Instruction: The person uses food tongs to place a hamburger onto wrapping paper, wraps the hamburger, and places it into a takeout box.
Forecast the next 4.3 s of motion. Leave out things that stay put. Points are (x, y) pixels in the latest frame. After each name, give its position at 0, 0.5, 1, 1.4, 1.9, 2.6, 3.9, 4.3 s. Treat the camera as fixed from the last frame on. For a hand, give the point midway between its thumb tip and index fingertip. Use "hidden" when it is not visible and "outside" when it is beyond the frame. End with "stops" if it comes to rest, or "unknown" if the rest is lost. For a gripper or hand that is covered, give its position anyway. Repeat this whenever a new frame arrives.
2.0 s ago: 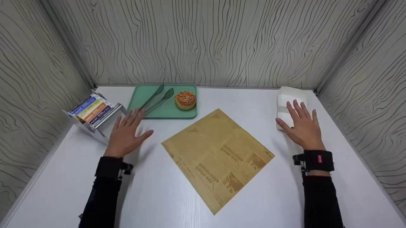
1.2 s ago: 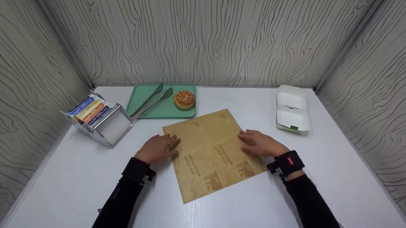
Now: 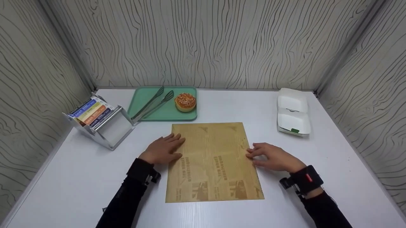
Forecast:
metal food tongs: (152, 106) (152, 106) (152, 106) (152, 106) (154, 106) (157, 105) (196, 120) (197, 119)
left hand: (188, 152) (186, 150) (160, 121) (153, 115) (152, 120) (151, 126) (189, 147) (191, 147)

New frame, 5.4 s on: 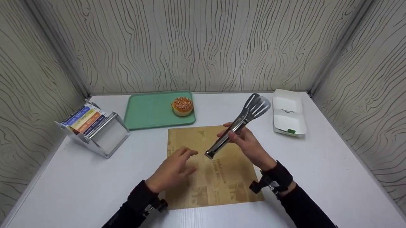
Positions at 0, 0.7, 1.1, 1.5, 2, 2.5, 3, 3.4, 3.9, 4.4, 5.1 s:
metal food tongs: (237, 126) (265, 126) (260, 129) (250, 128) (210, 106) (201, 112) (199, 115) (199, 116) (214, 115) (242, 145) (245, 159)
sesame-bun hamburger: (182, 106) (182, 106) (182, 106) (182, 106) (182, 106) (182, 106) (176, 108) (175, 109) (188, 104) (209, 132) (210, 153)
left hand: (201, 166) (191, 177) (191, 177) unknown
right hand: (231, 134) (268, 130) (265, 136) (251, 132) (212, 113) (204, 117) (202, 123) (203, 124) (219, 125) (246, 155) (249, 171)

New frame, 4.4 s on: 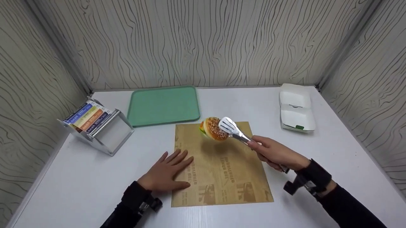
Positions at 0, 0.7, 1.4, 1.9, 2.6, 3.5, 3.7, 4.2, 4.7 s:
metal food tongs: (249, 142) (252, 157) (265, 120) (247, 118) (213, 120) (140, 123) stops
sesame-bun hamburger: (214, 129) (217, 151) stops
right hand: (253, 152) (257, 169) (267, 131) (248, 126) (228, 135) (256, 145) stops

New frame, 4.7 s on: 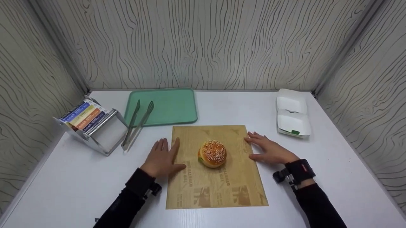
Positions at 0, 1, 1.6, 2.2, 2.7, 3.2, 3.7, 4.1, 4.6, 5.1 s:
left hand: (185, 157) (194, 157) (189, 141) (211, 165) (211, 163) (204, 155) (214, 170) (217, 174) stops
right hand: (251, 152) (252, 152) (250, 158) (250, 158) (250, 158) (250, 157) (250, 159) (261, 177) (248, 177) (254, 185)

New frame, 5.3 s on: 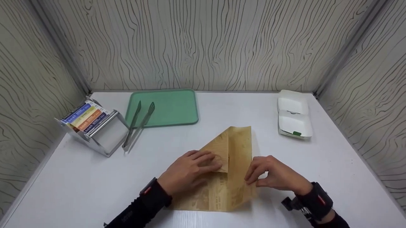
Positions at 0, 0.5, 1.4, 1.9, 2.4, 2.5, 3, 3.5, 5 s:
brown wrapping paper: (219, 169) (212, 167) (214, 167) (209, 166) (207, 165) (208, 165) (212, 165) (215, 166) (207, 161)
left hand: (220, 177) (218, 179) (221, 176) (215, 175) (213, 175) (214, 175) (218, 176) (219, 175) (211, 172)
right hand: (252, 189) (227, 162) (246, 175) (214, 148) (213, 143) (216, 143) (243, 162) (252, 181) (203, 142)

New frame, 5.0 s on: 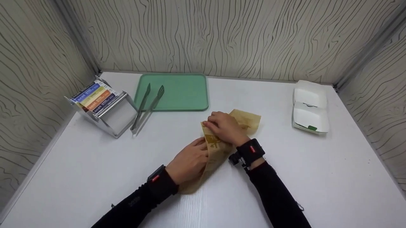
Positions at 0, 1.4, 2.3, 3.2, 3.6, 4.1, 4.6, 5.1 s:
left hand: (219, 161) (227, 150) (227, 153) (228, 154) (228, 154) (228, 154) (227, 154) (226, 150)
right hand: (212, 131) (212, 126) (254, 136) (257, 140) (262, 137) (259, 141) (261, 138) (259, 131)

